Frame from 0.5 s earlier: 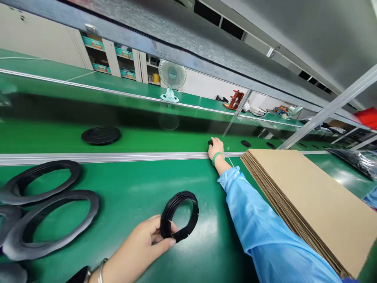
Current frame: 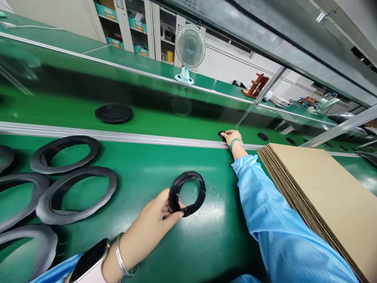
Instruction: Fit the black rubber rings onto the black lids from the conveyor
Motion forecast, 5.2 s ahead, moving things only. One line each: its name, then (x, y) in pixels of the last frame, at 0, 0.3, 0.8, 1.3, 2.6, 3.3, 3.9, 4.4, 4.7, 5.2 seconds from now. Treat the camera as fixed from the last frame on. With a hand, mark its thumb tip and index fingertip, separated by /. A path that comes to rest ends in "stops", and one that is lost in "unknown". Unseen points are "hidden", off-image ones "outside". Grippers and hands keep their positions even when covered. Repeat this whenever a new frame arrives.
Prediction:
black rubber ring: (187, 193) (184, 194) (179, 188) (179, 187) (178, 188) (177, 189) (179, 190) (179, 195) (177, 192) (194, 160)
black round lid: (223, 135) (221, 134) (188, 184) (183, 188) (181, 189) (180, 189) (179, 191) (179, 195) (176, 193) (195, 159)
black rubber ring: (78, 194) (78, 194) (78, 194) (78, 194) (78, 194) (78, 194) (78, 194) (78, 194) (78, 194) (166, 196)
left hand: (183, 211)/(182, 204) (183, 212)/(178, 202) (182, 206)/(172, 190) (182, 207)/(173, 189) (181, 208)/(171, 191) (181, 208)/(171, 191) (182, 204)/(170, 184) (174, 195)/(170, 189) (172, 195)/(165, 180) (163, 219)/(175, 202)
right hand: (222, 133)/(224, 134) (223, 131)/(223, 133) (188, 186)/(186, 183) (184, 192)/(181, 191) (181, 192)/(181, 191) (184, 191)/(175, 182) (183, 178)/(190, 178) (177, 197)/(179, 180) (180, 188)/(182, 175) (205, 154)/(199, 152)

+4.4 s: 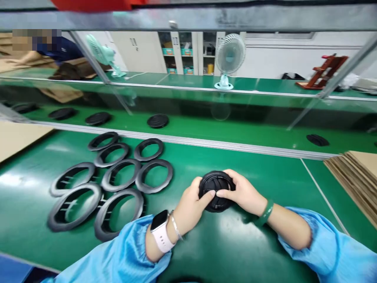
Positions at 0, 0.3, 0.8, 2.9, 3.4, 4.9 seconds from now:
black rubber ring: (217, 191) (216, 188) (232, 161) (198, 126) stops
black round lid: (217, 191) (214, 189) (232, 160) (198, 125) stops
black rubber ring: (154, 176) (154, 176) (205, 191) hidden (216, 195) (214, 185)
black round lid: (318, 140) (318, 140) (318, 140) hidden (250, 148) (223, 185)
left hand: (213, 190)/(209, 185) (211, 190)/(205, 176) (203, 210)/(213, 198) unknown
right hand: (216, 193)/(217, 178) (218, 185)/(220, 174) (244, 156)/(237, 153) unknown

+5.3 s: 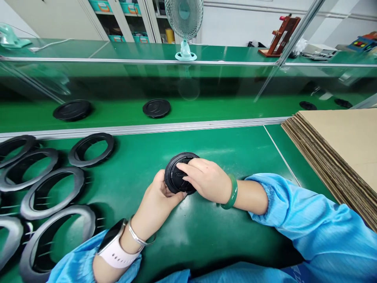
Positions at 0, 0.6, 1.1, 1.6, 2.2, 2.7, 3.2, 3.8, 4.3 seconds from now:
black rubber ring: (183, 174) (181, 172) (183, 178) (185, 179) (182, 182) (219, 108) stops
black round lid: (183, 175) (182, 173) (183, 178) (185, 180) (182, 183) (218, 107) stops
black rubber ring: (58, 242) (58, 242) (58, 242) (58, 242) (58, 242) (58, 242) (58, 242) outside hidden
black rubber ring: (53, 193) (53, 193) (53, 193) (53, 193) (53, 193) (53, 193) (53, 193) (100, 210) (105, 282)
black rubber ring: (14, 149) (14, 149) (14, 149) (14, 149) (14, 149) (14, 149) (14, 149) (14, 149) (5, 156)
left hand: (187, 192)/(176, 174) (188, 189)/(175, 173) (183, 184)/(175, 169) (183, 182)/(177, 171) (182, 180)/(177, 174) (190, 191)/(184, 172) (104, 181)/(85, 158) (160, 202)/(152, 170) (58, 153)/(26, 141)
right hand: (185, 176)/(178, 168) (187, 169)/(181, 155) (187, 164)/(187, 161) (183, 171)/(188, 164) (181, 184)/(186, 168) (212, 119)/(216, 108) (197, 141)/(194, 128) stops

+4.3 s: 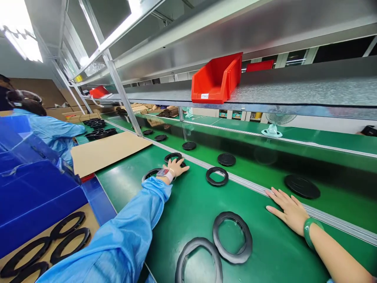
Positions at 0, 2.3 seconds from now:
black rubber ring: (217, 176) (256, 219)
black rubber ring: (178, 166) (221, 196)
black rubber ring: (173, 158) (200, 184)
left hand: (192, 167)/(186, 157) (237, 226)/(243, 207)

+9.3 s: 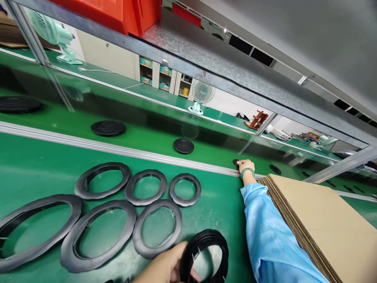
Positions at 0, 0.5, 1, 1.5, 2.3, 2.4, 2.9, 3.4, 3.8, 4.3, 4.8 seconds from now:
black rubber ring: (205, 259) (191, 236) (187, 231) (187, 233) (186, 235) stops
black round lid: (237, 163) (208, 220) (196, 229) (195, 233) (194, 234) (194, 234) (196, 233) (191, 234) (195, 235) (191, 235) (190, 237)
left hand: outside/(199, 262) (191, 263)/(189, 246) (193, 257)/(183, 227) (192, 260)/(182, 231) (191, 262)/(180, 230) (192, 263)/(181, 229) (190, 265)/(181, 231) (191, 263)/(182, 229) (191, 265)/(185, 231) (191, 263)/(181, 229) (191, 264)/(181, 228)
right hand: (238, 158)/(240, 160) (210, 216)/(207, 214) (201, 235)/(195, 232) (200, 235)/(196, 240) (199, 238)/(194, 239) (200, 239)/(194, 239) (204, 240)/(198, 245) (197, 238)/(193, 240) (198, 240)/(193, 236) (202, 238)/(190, 223) (196, 239)/(188, 223)

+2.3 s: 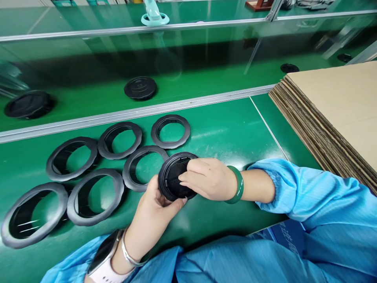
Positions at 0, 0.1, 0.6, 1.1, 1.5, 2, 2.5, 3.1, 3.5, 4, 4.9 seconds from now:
black rubber ring: (178, 178) (180, 177) (181, 177) (179, 177) (181, 178) (181, 177) (182, 178) (182, 178) (184, 184) (185, 188) (188, 138)
black round lid: (179, 178) (180, 178) (180, 178) (179, 178) (181, 179) (181, 178) (181, 179) (182, 179) (184, 185) (185, 188) (188, 135)
black rubber ring: (145, 167) (145, 167) (145, 167) (145, 167) (145, 167) (145, 167) (145, 167) (145, 167) (145, 167) (145, 167) (175, 183)
left hand: (187, 196)/(173, 175) (188, 197)/(174, 175) (187, 198)/(175, 176) (188, 197)/(175, 174) (188, 198)/(178, 174) (188, 197)/(175, 174) (188, 197)/(175, 173) (188, 197)/(172, 175) (184, 193)/(174, 175) (182, 191)/(177, 177) (177, 206)/(185, 183)
right hand: (183, 183)/(185, 181) (183, 183)/(185, 180) (187, 183)/(189, 184) (183, 181)/(185, 181) (183, 183)/(181, 179) (187, 180)/(174, 171) (185, 181)/(175, 169) (184, 161)/(181, 157) (184, 168)/(182, 165) (184, 198)/(180, 176) (201, 124)/(190, 125)

